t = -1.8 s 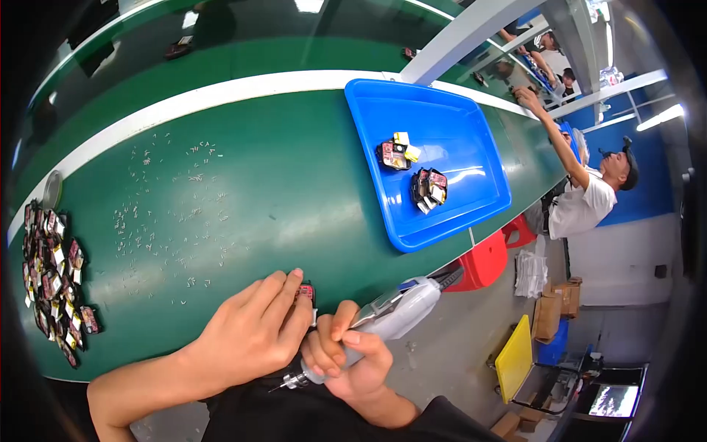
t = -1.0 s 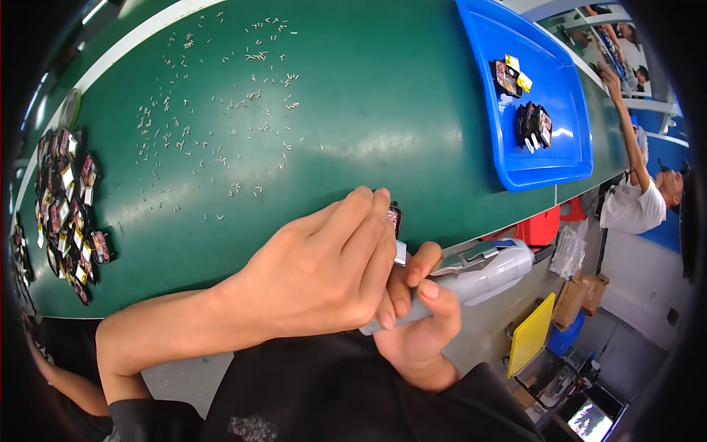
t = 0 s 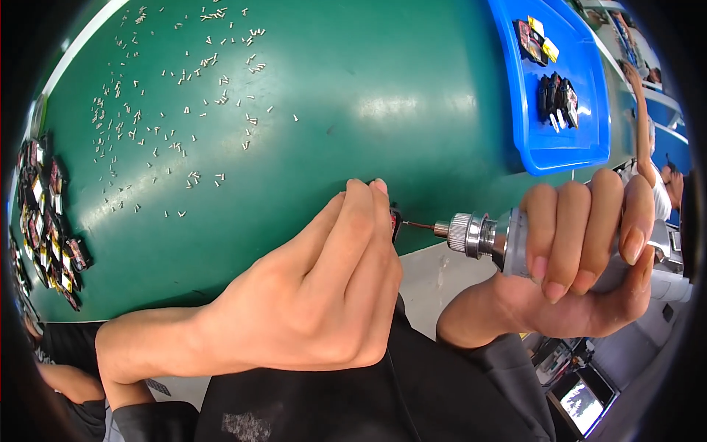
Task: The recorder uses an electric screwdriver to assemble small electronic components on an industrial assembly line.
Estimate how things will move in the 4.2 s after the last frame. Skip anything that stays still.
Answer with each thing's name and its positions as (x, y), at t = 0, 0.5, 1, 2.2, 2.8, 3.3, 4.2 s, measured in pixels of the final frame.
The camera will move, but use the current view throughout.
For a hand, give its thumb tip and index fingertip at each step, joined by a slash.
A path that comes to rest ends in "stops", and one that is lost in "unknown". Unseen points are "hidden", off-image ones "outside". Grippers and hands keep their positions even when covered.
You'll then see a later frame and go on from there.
grey electric screwdriver: (563, 251) (542, 244) (541, 234) (492, 202) (509, 219) (532, 287) (593, 283)
tiny silver screw: hidden hidden hidden hidden hidden (298, 312) (322, 322)
left hand: (347, 234)/(360, 215) (325, 254)/(356, 219) (331, 260)/(359, 215) (62, 182)/(44, 162) (93, 125)/(84, 126) (265, 302)/(280, 293) (283, 279)/(280, 288)
right hand: (652, 262)/(635, 247) (633, 256)/(613, 239) (632, 245)/(595, 243) (516, 181)/(506, 183) (526, 200)/(512, 199) (630, 278)/(627, 277) (578, 282)/(571, 288)

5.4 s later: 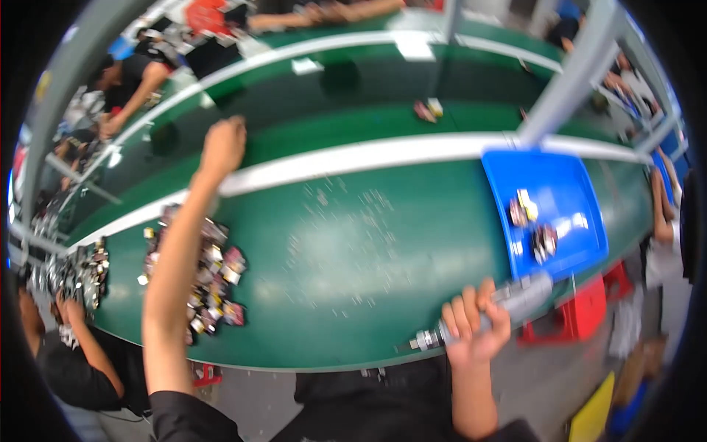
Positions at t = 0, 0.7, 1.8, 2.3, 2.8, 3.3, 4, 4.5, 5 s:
grey electric screwdriver: (486, 313) (476, 353) (506, 321) (497, 318) (498, 320) (503, 318) (506, 326) stops
small black component with pink label: (235, 124) (436, 330) (440, 339) (444, 339) stops
left hand: (245, 130)/(245, 123) (416, 336)/(433, 314) (410, 341)/(418, 328) (406, 351)/(420, 331) (405, 349)/(419, 331) (403, 353)/(421, 328) (413, 349)/(424, 329) stops
right hand: (495, 300)/(487, 305) (479, 347)/(473, 346) (546, 304)/(532, 305) (528, 307)/(522, 310) (527, 310)/(523, 311) (533, 311)/(527, 307) (538, 310)/(536, 306) (532, 308)/(528, 303) (534, 307)/(530, 301)

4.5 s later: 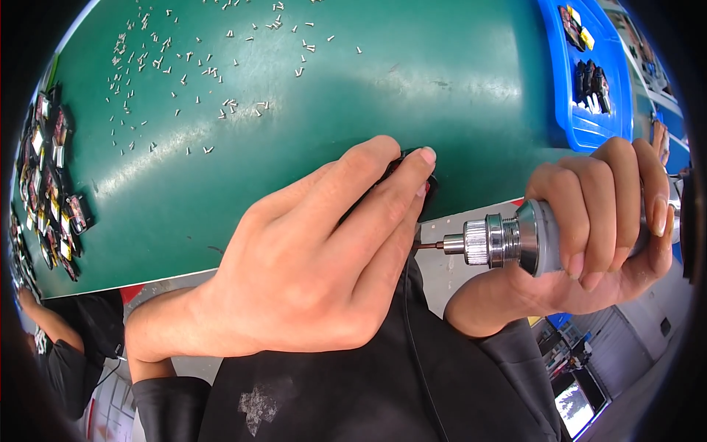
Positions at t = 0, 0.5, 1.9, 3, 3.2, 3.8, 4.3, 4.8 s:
grey electric screwdriver: (580, 235) (583, 231) (585, 212) (550, 178) (547, 176) (557, 184) (588, 250) (587, 248)
tiny silver screw: hidden hidden hidden hidden hidden hidden (312, 246) (302, 278)
right hand: (669, 245)/(655, 220) (668, 241)/(655, 215) (669, 233)/(655, 209) (578, 165)/(564, 144) (568, 160)/(554, 148) (572, 176)/(557, 171) (675, 266)/(676, 241) (680, 270)/(678, 232)

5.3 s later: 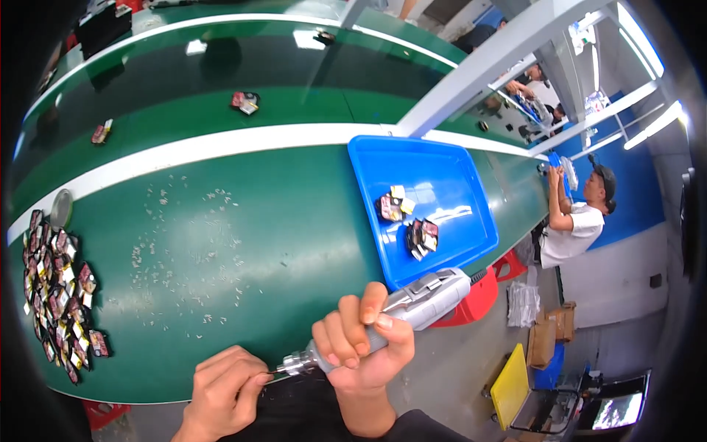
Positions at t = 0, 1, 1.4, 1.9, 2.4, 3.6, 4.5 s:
grey electric screwdriver: (378, 324) (410, 333) (382, 357) (370, 358) (400, 321) (402, 305) (379, 324)
small black component with pink label: (102, 133) (250, 268) (330, 316) (324, 329) (316, 330) (93, 339) hidden
tiny silver screw: (268, 373) (310, 378) (295, 401) (309, 368) (323, 332) hidden hidden
left hand: (263, 370)/(261, 377) (214, 239)/(237, 207) (305, 336)/(323, 308) (297, 358)/(315, 329) (296, 359)/(307, 335) (129, 336)/(122, 309) (138, 268)/(135, 266)
right hand: (386, 319)/(372, 319) (418, 318)/(410, 317) (385, 351)/(377, 352) (362, 356)/(353, 352) (449, 300)/(429, 303) (414, 299)/(413, 293) (390, 317)/(383, 316)

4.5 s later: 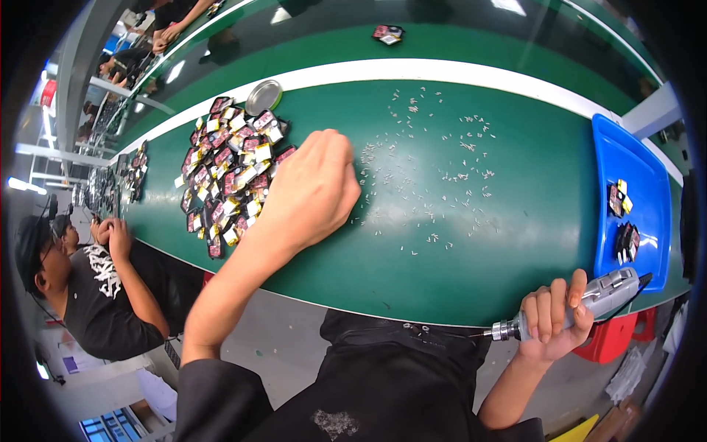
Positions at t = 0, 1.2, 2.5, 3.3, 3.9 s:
grey electric screwdriver: (569, 308) (556, 347) (570, 309) (545, 346) (573, 353)
small black component with pink label: (388, 34) hidden (410, 34) (517, 302) (511, 310)
tiny silver screw: hidden (455, 336) (472, 316) hidden hidden
left hand: (347, 169)/(346, 166) (453, 331)/(452, 332) (382, 60)/(381, 39) (485, 312)/(504, 295) (478, 317)/(501, 300)
right hand: (581, 305)/(576, 302) (613, 356)/(614, 338) (579, 300)/(569, 299) (539, 340)/(531, 334) (596, 354)/(587, 349)

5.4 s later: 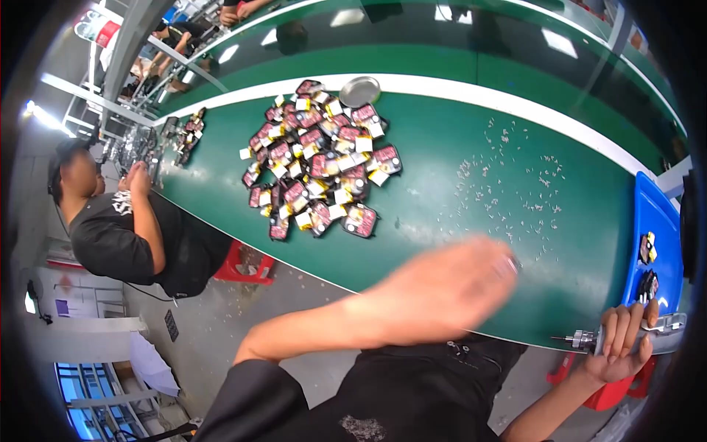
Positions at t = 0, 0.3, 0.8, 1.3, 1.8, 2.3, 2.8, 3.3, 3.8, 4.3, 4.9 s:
grey electric screwdriver: (632, 337) (608, 327) (598, 335) (596, 338) (598, 337) (598, 335) (603, 311) (600, 318) (609, 320) (616, 332) (603, 337)
tiny silver screw: hidden hidden hidden hidden hidden hidden (513, 308) (512, 311) (518, 314) (530, 319) hidden
left hand: (473, 288)/(498, 267) (329, 152)/(331, 124) (443, 185)/(454, 175) (440, 182)/(451, 175) (448, 159)/(441, 158) (493, 296)/(498, 296) (511, 297)/(508, 313) (514, 303)/(505, 318) (499, 318)/(492, 326) (523, 284)/(537, 240) (631, 147)/(628, 128)
right hand: (644, 340)/(647, 326) (617, 321)/(617, 309) (605, 330)/(602, 327) (602, 336)/(599, 331) (606, 324)/(601, 322) (611, 324)/(608, 320) (638, 300)/(637, 290) (635, 313)/(635, 302) (622, 324)/(618, 319) (622, 327)/(620, 322) (598, 328)/(592, 321)

